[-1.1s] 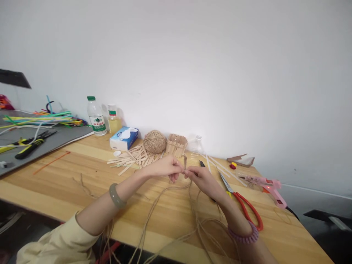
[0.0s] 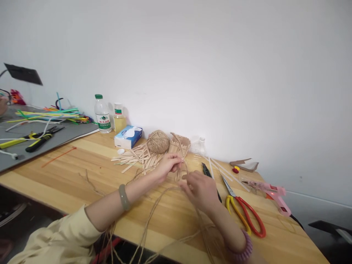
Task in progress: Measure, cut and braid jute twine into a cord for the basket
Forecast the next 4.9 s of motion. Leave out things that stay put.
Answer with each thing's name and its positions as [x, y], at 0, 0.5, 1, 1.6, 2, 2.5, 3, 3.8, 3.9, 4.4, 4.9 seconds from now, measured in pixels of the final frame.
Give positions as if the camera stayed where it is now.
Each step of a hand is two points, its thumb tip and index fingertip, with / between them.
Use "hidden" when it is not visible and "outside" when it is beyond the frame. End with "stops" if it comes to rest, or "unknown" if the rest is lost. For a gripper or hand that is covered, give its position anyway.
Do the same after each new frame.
partly braided jute twine: [185, 165] [189, 168] [189, 169] [190, 169] [191, 169] [191, 168] [191, 170] [184, 171] [182, 172] [175, 174] [187, 172]
left hand: [185, 159]/[181, 164] [190, 169]/[182, 174] [191, 170]/[185, 174] [189, 169]/[188, 172] [191, 170]/[192, 172] [190, 174]/[189, 172] [189, 175]/[191, 176] [190, 166]/[186, 173] [187, 162]/[186, 168] [180, 150]/[178, 157] [185, 155]/[185, 165]
right hand: [181, 179]/[184, 183] [190, 169]/[186, 173] [190, 169]/[191, 176] [190, 168]/[190, 174] [191, 166]/[192, 173] [191, 166]/[191, 174] [191, 167]/[190, 173] [184, 172]/[189, 182] [181, 175]/[188, 185] [175, 188]/[181, 195] [185, 172]/[189, 183]

